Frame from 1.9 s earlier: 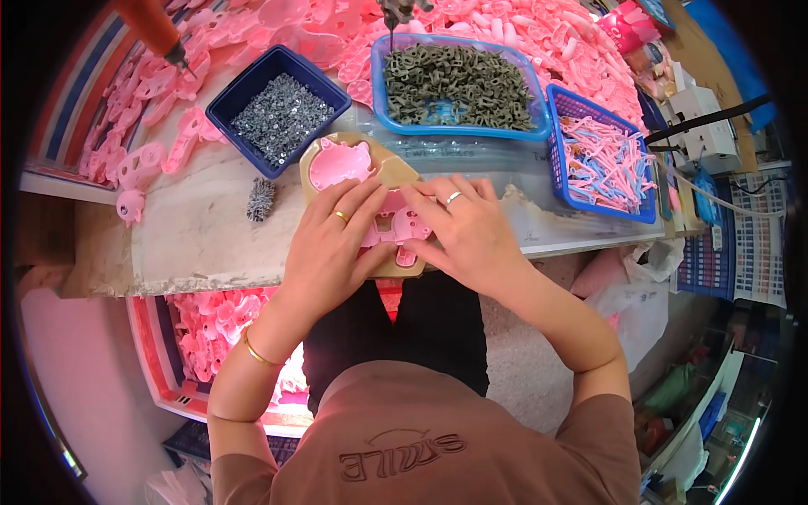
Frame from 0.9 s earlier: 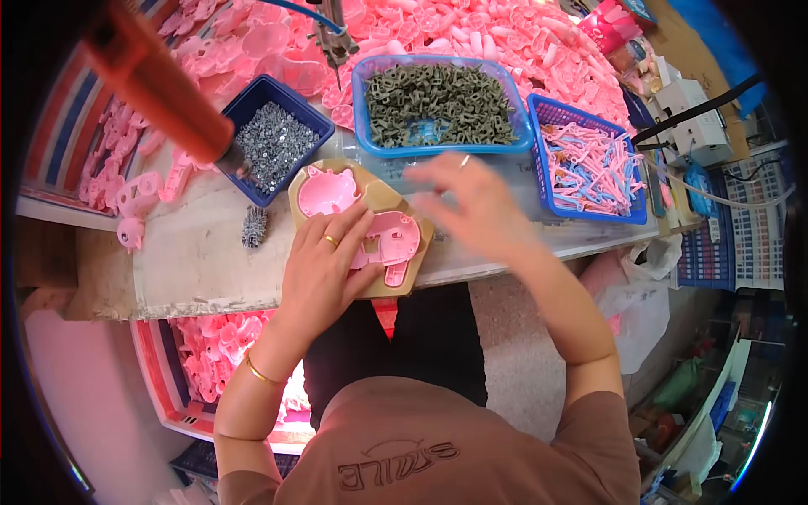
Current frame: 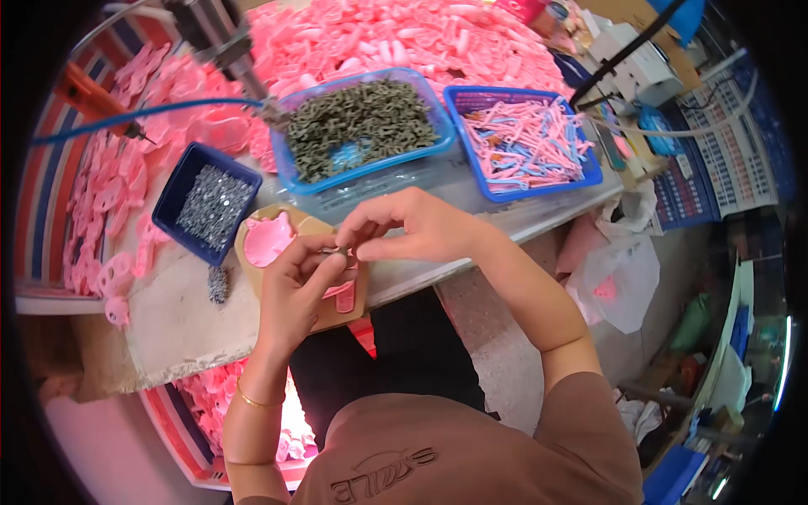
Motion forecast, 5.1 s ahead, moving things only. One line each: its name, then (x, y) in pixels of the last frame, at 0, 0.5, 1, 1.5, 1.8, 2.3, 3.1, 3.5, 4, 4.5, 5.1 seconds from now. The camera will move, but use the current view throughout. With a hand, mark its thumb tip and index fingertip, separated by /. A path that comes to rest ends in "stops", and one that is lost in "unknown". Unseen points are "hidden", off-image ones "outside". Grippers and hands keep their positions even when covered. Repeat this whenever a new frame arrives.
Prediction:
pink animal-shaped toy shell: (274, 245) (274, 245) (274, 245) (274, 245) (274, 245) (274, 245) (295, 271) (305, 269) (310, 264) (314, 260) (327, 256)
orange electric screwdriver: (92, 98) (92, 98) (92, 98) (92, 98) (92, 98) (92, 98) (92, 98) (92, 98) (92, 98) (92, 98) (147, 120)
small dark green plastic clip: (337, 250) (334, 256) (343, 262) (352, 266) (347, 278) (324, 288) (295, 273) hidden hidden hidden (303, 278)
thin pink plastic lever: hidden hidden (445, 167) (367, 259) (366, 271) (331, 282) hidden hidden (322, 266) (317, 266) (329, 266)
left hand: (335, 256)/(343, 242) (331, 260)/(331, 255) (325, 254)/(337, 252) (339, 256)/(348, 257) (331, 261)/(346, 270) (307, 270)/(321, 282) (289, 299)/(286, 284) (301, 307)/(296, 288) (303, 306)/(298, 283) (302, 305)/(295, 281) (229, 229)/(219, 228)
right hand: (367, 245)/(353, 237) (507, 149)/(509, 151) (465, 169)/(465, 181) (384, 264)/(390, 253) (380, 275)/(376, 264) (344, 288)/(331, 278) (314, 284)/(319, 269) (324, 280)/(315, 267) (341, 268)/(332, 248) (324, 263)/(316, 245) (89, 120)/(103, 65)

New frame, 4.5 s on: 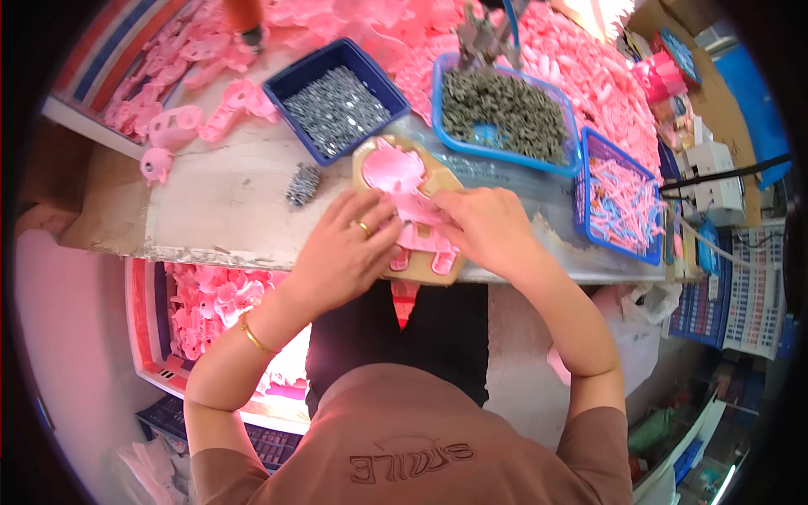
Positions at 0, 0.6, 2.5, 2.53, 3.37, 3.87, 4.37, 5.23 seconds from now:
pink animal-shaped toy shell: (412, 211) (422, 213) (430, 216) (430, 217) (430, 214) (424, 212) (432, 218) (427, 213)
orange electric screwdriver: (242, 14) outside (523, 110) (526, 111) (491, 76) (247, 23) stops
black and silver pneumatic tool with blue hose: (486, 32) (486, 32) (486, 32) (486, 32) (486, 32) (486, 32) (479, 108) (523, 87)
left hand: (386, 248)/(394, 221) (333, 140)/(322, 134) (433, 242)/(429, 224) (433, 243)/(427, 225) (428, 247)/(428, 222) (417, 264)/(429, 225) (421, 262)/(426, 222) (410, 252)/(415, 220)
right hand: (433, 218)/(433, 198) outside (463, 145)/(458, 125) (463, 145)/(459, 126) (433, 132)/(438, 94) unknown

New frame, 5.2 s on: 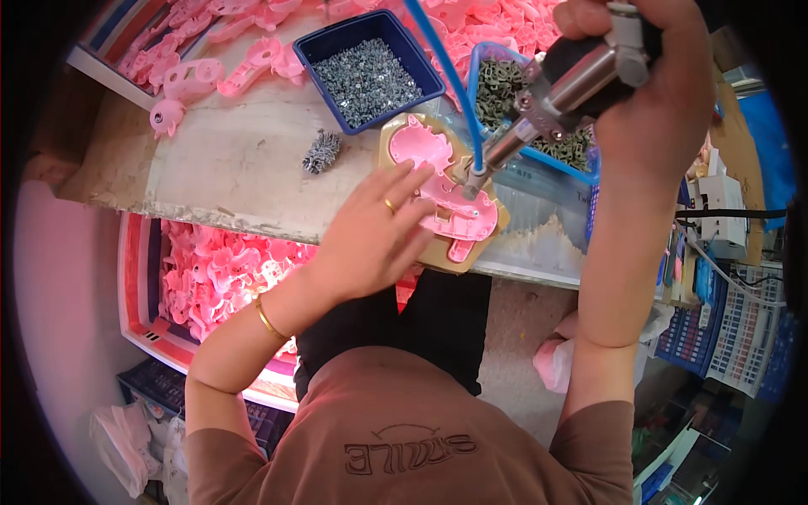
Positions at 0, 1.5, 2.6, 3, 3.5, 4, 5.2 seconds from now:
pink animal-shaped toy shell: (261, 59) (261, 59) (261, 59) (261, 59) (261, 59) (261, 59) (226, 63)
black and silver pneumatic tool with blue hose: (568, 88) (562, 92) outside stops
small pink toy leg: hidden hidden (618, 113) (505, 222) (446, 225) (454, 229) (467, 220)
small pink toy leg: hidden hidden hidden hidden (601, 111) (597, 118) (414, 228)
left hand: (424, 236)/(434, 204) (323, 146)/(313, 144) (241, 296)/(249, 240) (478, 243)/(510, 189) (437, 251)/(468, 232) (424, 265)/(455, 243) (217, 96)/(215, 87)

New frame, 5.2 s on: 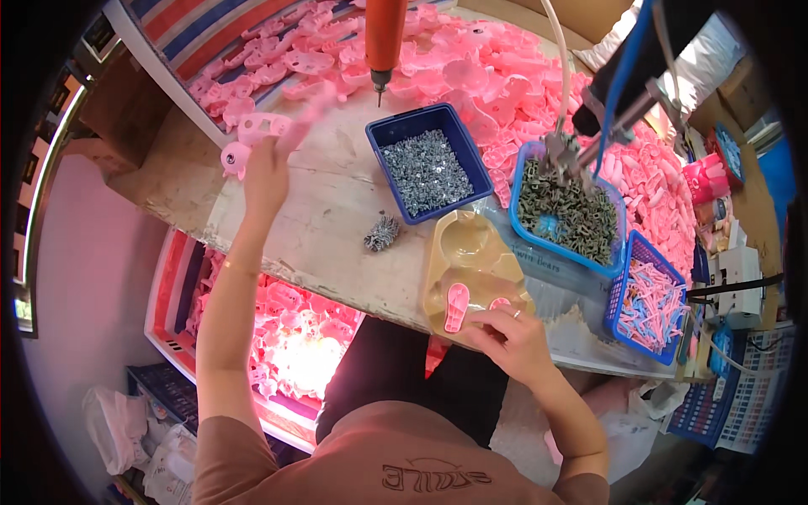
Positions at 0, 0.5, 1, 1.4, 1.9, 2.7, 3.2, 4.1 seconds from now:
pink animal-shaped toy shell: (300, 122) (476, 256) (474, 283) (484, 291) (480, 287) (493, 289) (478, 255) (478, 255)
small dark green plastic clip: hidden hidden hidden hidden hidden (554, 264) (512, 305) (501, 300)
small pink toy leg: (500, 307) (492, 337) stops
left hand: (290, 153)/(288, 144) (420, 283)/(432, 248) (448, 310)/(455, 255) (473, 320)/(493, 270) (472, 319)/(487, 274) (505, 310)/(520, 268) (518, 298)/(517, 293) (506, 286)/(504, 288)
right hand: (468, 335)/(472, 320) (487, 321)/(493, 302) (490, 333)/(493, 302) (499, 330)/(512, 287) (522, 304)/(529, 272) (561, 266)/(552, 266) (635, 271)/(633, 261) (527, 310)/(527, 293)

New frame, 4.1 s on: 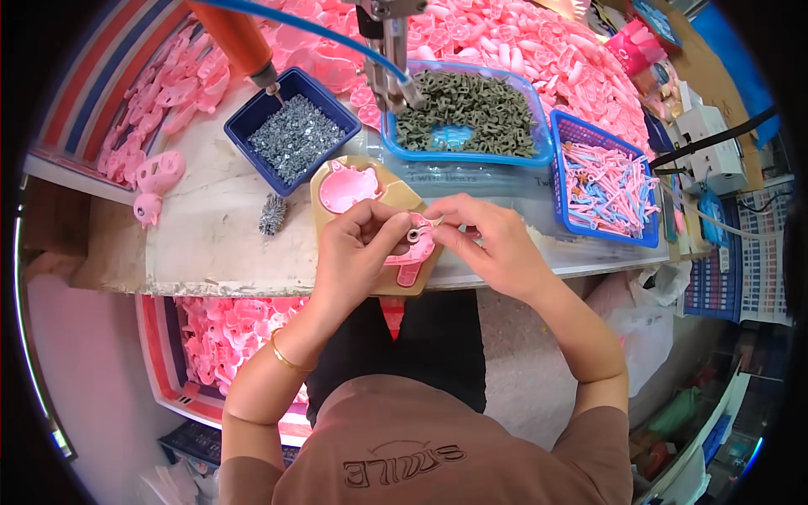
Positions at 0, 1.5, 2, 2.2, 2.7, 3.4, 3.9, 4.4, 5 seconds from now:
pink animal-shaped toy shell: (362, 198) (366, 220) (376, 225) (375, 225) (376, 224) (382, 225) (382, 225) (395, 232) (398, 225)
orange electric screwdriver: (235, 34) (235, 34) (235, 34) (235, 34) (235, 34) (257, 46) (354, 39) (445, 57) (480, 97)
small dark green plastic clip: (413, 234) (363, 231) hidden hidden hidden (369, 236) stops
thin pink plastic lever: (428, 226) hidden (387, 237) (387, 232) (389, 232) (400, 236) stops
left hand: (404, 217)/(407, 219) (358, 269)/(363, 242) (361, 268)/(365, 242) (362, 267)/(365, 241) (363, 266)/(365, 240) (311, 160)/(313, 147) (323, 153)/(315, 151) (397, 232)/(377, 220) (403, 263)/(402, 239)
right hand: (437, 234)/(430, 215) (383, 242)/(384, 234) (407, 245)/(412, 236) (407, 242)/(413, 234) (410, 241)/(415, 233) (161, 58)/outside (282, 82)/(294, 53) (322, 136)/(316, 111) (390, 161)/(392, 137)

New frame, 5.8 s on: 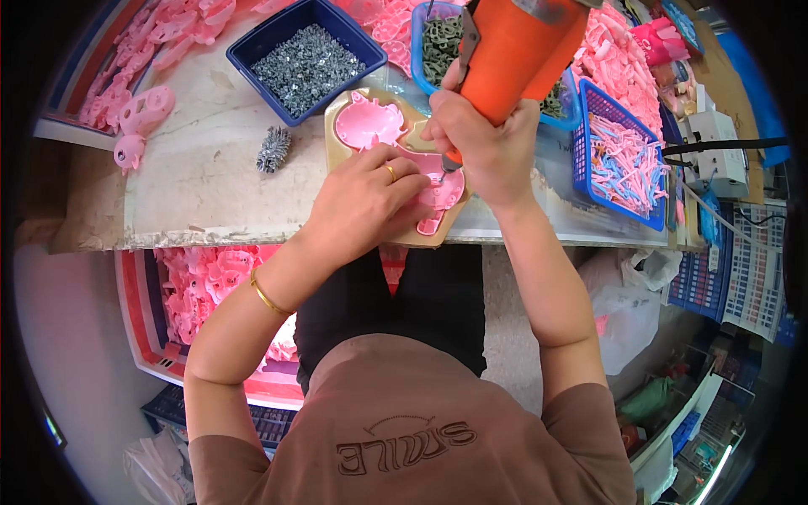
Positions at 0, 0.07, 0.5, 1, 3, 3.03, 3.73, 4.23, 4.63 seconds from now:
orange electric screwdriver: (508, 59) (508, 59) (475, 37) (189, 18) stops
black and silver pneumatic tool with blue hose: outside outside outside outside (446, 60) (441, 61) outside outside outside
left hand: (420, 207)/(420, 187) (419, 207)/(420, 187) (410, 207)/(412, 182) (384, 223)/(395, 189) (399, 222)/(403, 182) (399, 222)/(403, 182) (381, 216)/(381, 195) (201, 338)/(181, 275) (339, 234)/(355, 183)
right hand: (436, 95)/(442, 98) (436, 97)/(441, 99) (403, 86)/(413, 60) unknown

